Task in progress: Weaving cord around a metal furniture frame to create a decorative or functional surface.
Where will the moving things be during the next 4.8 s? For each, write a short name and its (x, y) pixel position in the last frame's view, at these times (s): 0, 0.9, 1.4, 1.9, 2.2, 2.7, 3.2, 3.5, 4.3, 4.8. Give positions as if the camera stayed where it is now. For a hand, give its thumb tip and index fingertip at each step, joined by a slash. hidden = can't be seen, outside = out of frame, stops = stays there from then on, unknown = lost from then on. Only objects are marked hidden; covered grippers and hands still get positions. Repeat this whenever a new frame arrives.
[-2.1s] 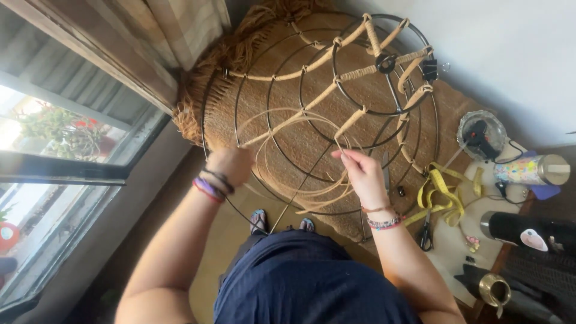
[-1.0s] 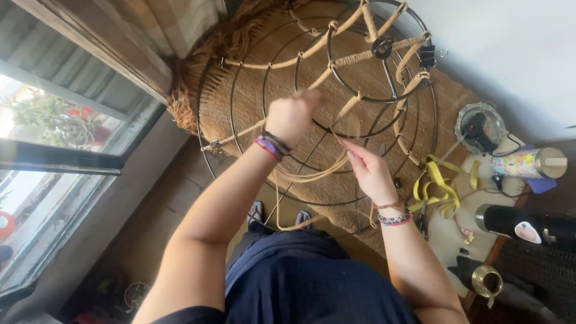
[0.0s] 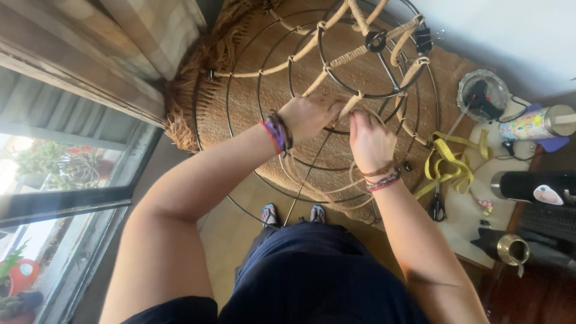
long tan cord: (326, 171) (333, 152) (327, 134) (338, 163) (345, 161) (327, 152) (346, 155) (347, 158) (330, 160) (324, 149)
left hand: (328, 119)/(339, 108) (314, 187)/(307, 186) (261, 145)/(266, 144) (323, 127)/(329, 120) (309, 127)/(314, 124) (278, 157)/(250, 118) (323, 121)/(320, 111) (317, 126)/(314, 121) (314, 130)/(338, 96) (228, 164)/(227, 149)
right hand: (350, 116)/(353, 116) (347, 151)/(338, 150) (353, 151)/(341, 152) (353, 150)/(342, 152) (355, 150)/(341, 144) (354, 159)/(341, 154) (355, 159)/(344, 154) (353, 160)/(342, 153) (358, 157)/(345, 157) (359, 158)/(344, 155)

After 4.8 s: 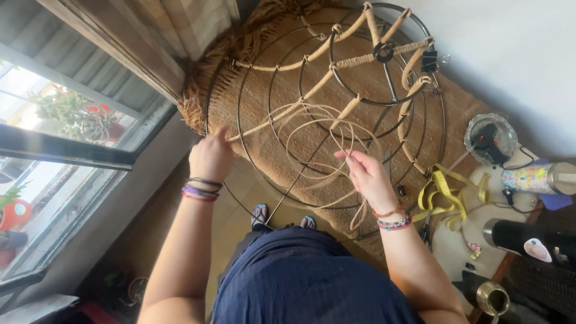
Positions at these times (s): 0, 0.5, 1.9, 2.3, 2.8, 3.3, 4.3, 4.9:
long tan cord: (320, 147) (332, 157) (317, 172) (335, 147) (336, 157) (326, 169) stops
left hand: (227, 143)/(230, 129) (284, 119)/(291, 118) (329, 118)/(322, 116) (218, 123)/(221, 131) (267, 114)/(282, 106) (308, 117)/(314, 117) (324, 124)/(330, 117) (326, 117)/(333, 118)
right hand: (349, 160)/(337, 156) (355, 161)/(338, 153) (347, 164)/(339, 155) (348, 159)/(338, 153) (353, 168)/(338, 153) (352, 158)/(339, 151) (382, 145)/(337, 150) (354, 131)/(357, 125)

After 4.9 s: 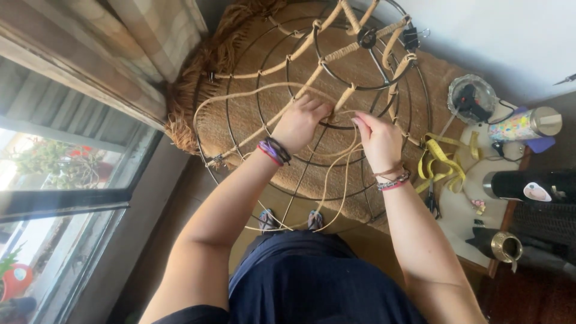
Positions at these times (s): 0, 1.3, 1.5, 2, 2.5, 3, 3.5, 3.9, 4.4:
long tan cord: (331, 167) (324, 141) (316, 146) (325, 164) (324, 170) (316, 159) (306, 182) (298, 174) (303, 177)
left hand: (323, 113)/(330, 112) (332, 205)/(325, 203) (317, 197)/(315, 193) (317, 128)/(327, 102) (327, 136)/(331, 146) (325, 165)/(325, 170) (325, 118)/(330, 111) (265, 162)/(264, 163) (255, 114)/(253, 107)
right hand: (352, 121)/(353, 115) (332, 161)/(313, 158) (344, 148)/(332, 143) (354, 159)/(362, 149) (359, 173)/(357, 165) (329, 139)/(331, 153) (336, 134)/(332, 129) (333, 134)/(348, 121) (337, 134)/(350, 122)

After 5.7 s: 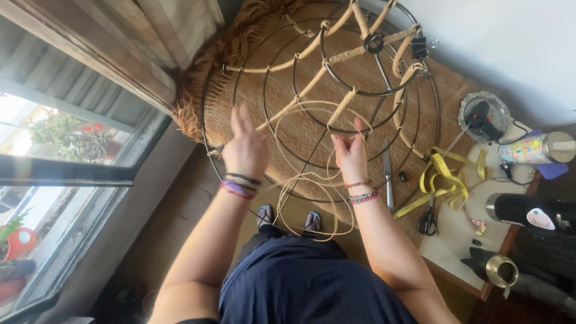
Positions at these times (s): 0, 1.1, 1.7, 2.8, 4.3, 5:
long tan cord: (311, 171) (319, 164) (309, 166) (306, 164) (299, 177) (310, 165)
left hand: (266, 141)/(245, 107) (238, 129)/(223, 97) (291, 123)/(304, 109) (297, 125)/(313, 108) (296, 137)/(303, 129) (342, 118)/(344, 119)
right hand: (332, 137)/(354, 123) (332, 136)/(327, 139) (329, 134)/(322, 141) (343, 108)/(341, 120) (341, 102)/(344, 117) (355, 96)/(349, 101)

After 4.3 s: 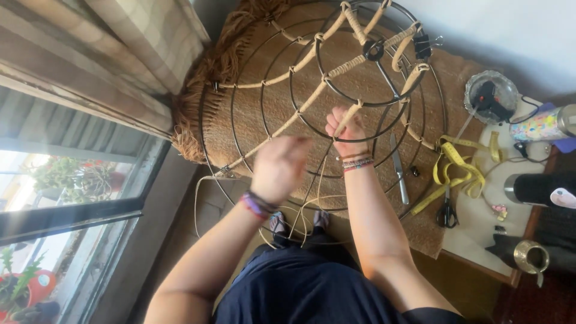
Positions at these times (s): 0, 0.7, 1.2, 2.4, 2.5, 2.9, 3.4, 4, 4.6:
long tan cord: (311, 193) (321, 180) (324, 179) (306, 197) (315, 200) (317, 206) (334, 214) (353, 204) (317, 209)
left hand: (303, 155)/(309, 145) (349, 131)/(351, 130) (314, 172)/(312, 186) (319, 179)/(318, 196) (331, 194)/(315, 195) (333, 191)/(320, 206) (337, 196)/(321, 205) (316, 191)/(302, 189) (317, 183)/(320, 197)
right hand: (344, 109)/(348, 124) (358, 101)/(351, 107) (377, 133)/(365, 139) (318, 221)/(316, 218) (337, 190)/(323, 186) (331, 218)/(325, 218) (337, 205)/(330, 192) (404, 169)/(381, 155) (326, 219)/(320, 215)

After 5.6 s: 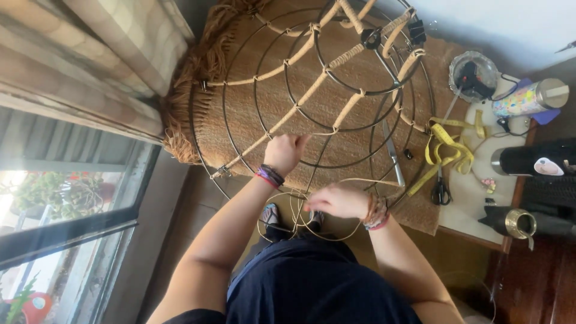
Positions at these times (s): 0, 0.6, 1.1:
long tan cord: (308, 202) (309, 185) (326, 188)
left hand: (310, 138)/(300, 152) (342, 126)/(340, 131) (355, 152)/(351, 138)
right hand: (307, 205)/(305, 207) (340, 122)/(335, 119) (343, 181)/(340, 179)

